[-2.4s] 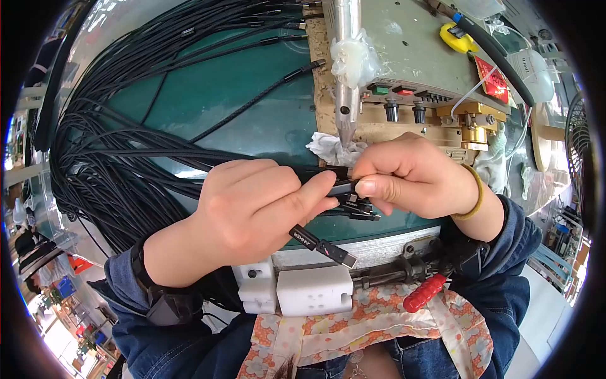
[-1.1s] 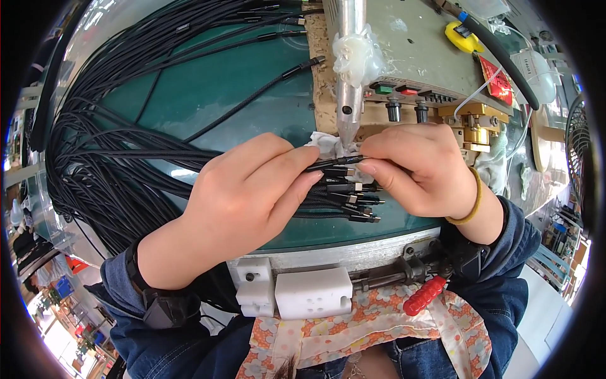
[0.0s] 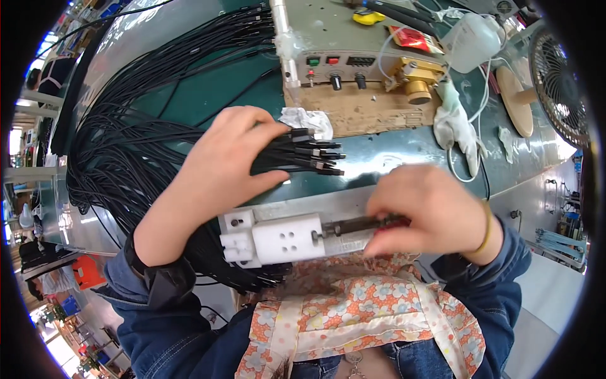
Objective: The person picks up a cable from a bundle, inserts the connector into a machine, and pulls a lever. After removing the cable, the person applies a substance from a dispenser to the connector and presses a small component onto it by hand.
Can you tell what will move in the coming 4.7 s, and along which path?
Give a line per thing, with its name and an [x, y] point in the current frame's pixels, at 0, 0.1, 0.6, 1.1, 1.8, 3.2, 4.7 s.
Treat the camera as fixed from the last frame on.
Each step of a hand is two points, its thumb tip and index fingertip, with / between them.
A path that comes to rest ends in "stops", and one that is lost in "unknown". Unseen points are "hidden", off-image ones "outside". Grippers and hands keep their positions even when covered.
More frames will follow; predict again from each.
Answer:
toggle press fixture with red lever: [320, 230] [320, 233] [355, 221] [357, 213] [344, 217] [349, 222] [347, 221]
bunch of black USB cables: [279, 154] [277, 153] [264, 180] [248, 253] [255, 253] [250, 257] [220, 266]
left hand: [279, 167]/[285, 134] [273, 160]/[272, 134] [248, 190]/[262, 172] [227, 257]/[261, 235] [238, 254]/[260, 232] [248, 256]/[264, 231] [231, 255]/[243, 225]
right hand: [369, 249]/[382, 212] [353, 279]/[370, 248] [417, 191]/[433, 197] [506, 166]/[506, 183] [404, 192]/[423, 198] [489, 185]/[476, 192] [446, 194]/[455, 193]

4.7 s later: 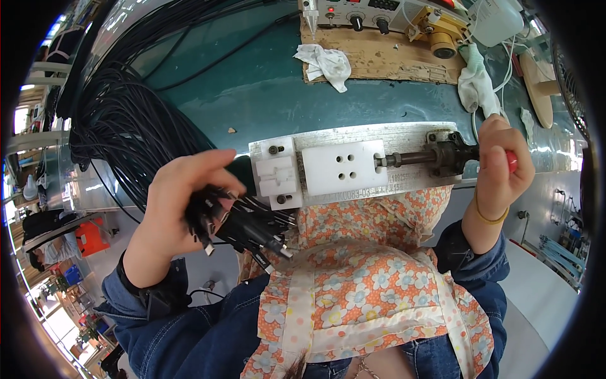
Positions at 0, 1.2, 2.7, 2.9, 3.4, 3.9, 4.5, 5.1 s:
bunch of black USB cables: [213, 210] [228, 199] [209, 220] [252, 195] [249, 205] [231, 191] [251, 208] [245, 227]
left hand: [227, 201]/[243, 160] [241, 200]/[256, 167] [223, 218]/[230, 187] [241, 203]/[260, 173] [227, 209]/[259, 175] [233, 198]/[242, 170] [239, 201]/[257, 181] [246, 205]/[263, 178]
right hand: [473, 147]/[482, 149] [498, 149]/[490, 154] [518, 136]/[500, 148] [529, 140]/[507, 150] [451, 145]/[459, 154] [530, 145]/[502, 147] [454, 154]/[459, 152] [458, 153]/[463, 153]

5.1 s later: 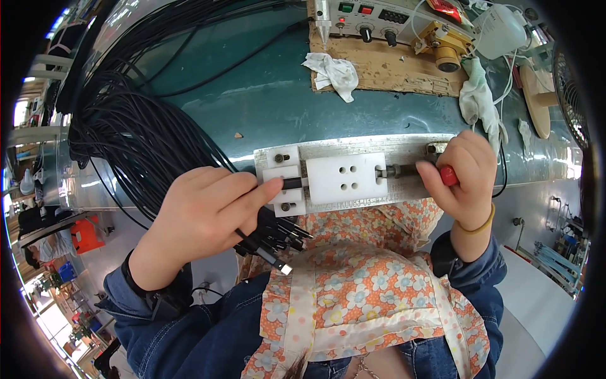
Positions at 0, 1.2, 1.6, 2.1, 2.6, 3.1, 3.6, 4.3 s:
toggle press fixture with red lever: [363, 174] [346, 177] [318, 184] stops
bunch of black USB cables: [251, 232] [185, 196] stops
bunch of black USB cables: [232, 9] [232, 9] [232, 9] [212, 8] [239, 17] [236, 5] [240, 20] [231, 35]
left hand: [252, 210]/[271, 185] [208, 148]/[213, 108] [188, 38]/[188, 10] [186, 25]/[181, 18] [226, 31]/[216, 29] outside [225, 37]/[218, 28] [214, 58]/[212, 41]
right hand: [460, 168]/[465, 167] [414, 179]/[436, 178] [351, 151]/[370, 135] [351, 80]/[362, 100] [348, 81]/[356, 99] [345, 74]/[351, 96] [345, 71]/[355, 90] [344, 65]/[351, 86]

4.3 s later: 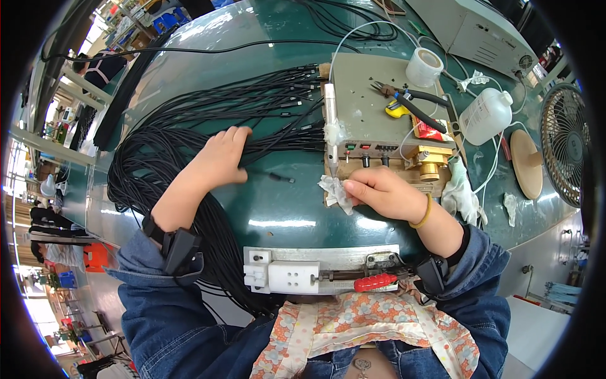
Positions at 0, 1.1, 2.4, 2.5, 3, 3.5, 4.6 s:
bunch of black USB cables: [260, 145] [290, 197] [314, 221] stops
left hand: [246, 160]/[244, 143] [283, 191]/[298, 171] [300, 217]/[313, 198] [304, 214]/[316, 193] [304, 205]/[313, 189] [305, 207]/[315, 192] [305, 216]/[318, 195]
right hand: [344, 186]/[350, 198] [346, 283]/[340, 270] [360, 210]/[353, 204] [357, 202]/[351, 196] [349, 181]/[346, 177] [351, 191]/[349, 185] [347, 200]/[346, 193]

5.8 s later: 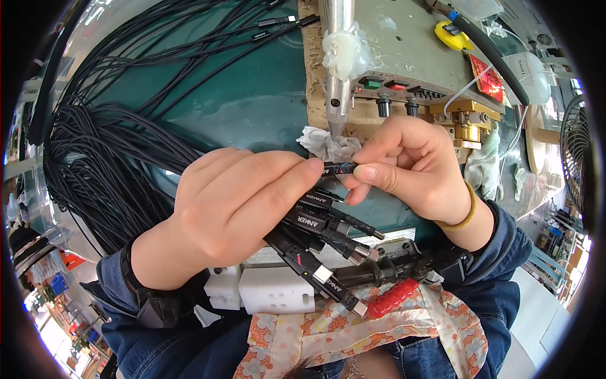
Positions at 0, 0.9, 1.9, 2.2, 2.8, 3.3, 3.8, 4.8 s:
bunch of black USB cables: [301, 218] [301, 217] [304, 216] [303, 213] [306, 213] [305, 205] [304, 204] [306, 211]
left hand: [288, 195]/[307, 162] [283, 201]/[309, 167] [282, 192]/[305, 150] [291, 193]/[310, 156] [286, 202]/[310, 166] [281, 184]/[300, 153] [277, 178]/[296, 145] [291, 194]/[308, 167]
right hand: [363, 173]/[360, 163] [367, 215]/[366, 206] [357, 154]/[355, 141] [358, 173]/[353, 163] [364, 211]/[357, 201] [355, 149]/[349, 141] [356, 155]/[352, 143] [360, 194]/[355, 179]

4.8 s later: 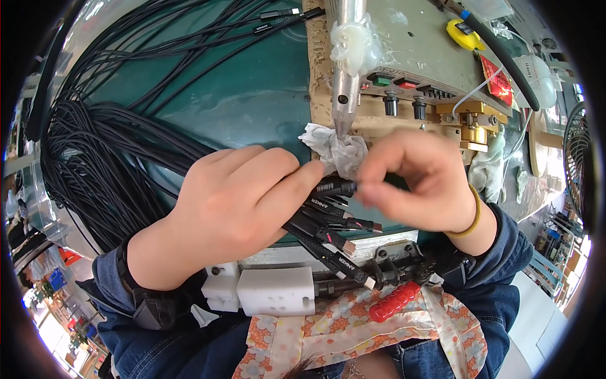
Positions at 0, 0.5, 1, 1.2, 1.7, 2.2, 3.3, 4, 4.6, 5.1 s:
bunch of black USB cables: [308, 213] [307, 204] [308, 204] [308, 213] [309, 213] [310, 194] [311, 221] [306, 196] [310, 203] [308, 224]
left hand: [292, 194]/[310, 167] [280, 178]/[301, 146] [284, 179]/[305, 148] [282, 193]/[303, 166] [290, 201]/[313, 176] [284, 187]/[302, 154] [297, 199]/[306, 174] [288, 172]/[302, 146] [295, 174]/[303, 149] [308, 204]/[323, 180]
right hand: [364, 196]/[359, 181] [362, 149]/[354, 132] [364, 157]/[359, 144] [366, 175]/[357, 159] [348, 210]/[343, 201] [351, 163]/[349, 155] [365, 197]/[359, 183] [358, 147]/[351, 141] [364, 162]/[364, 148] [362, 207]/[359, 200]

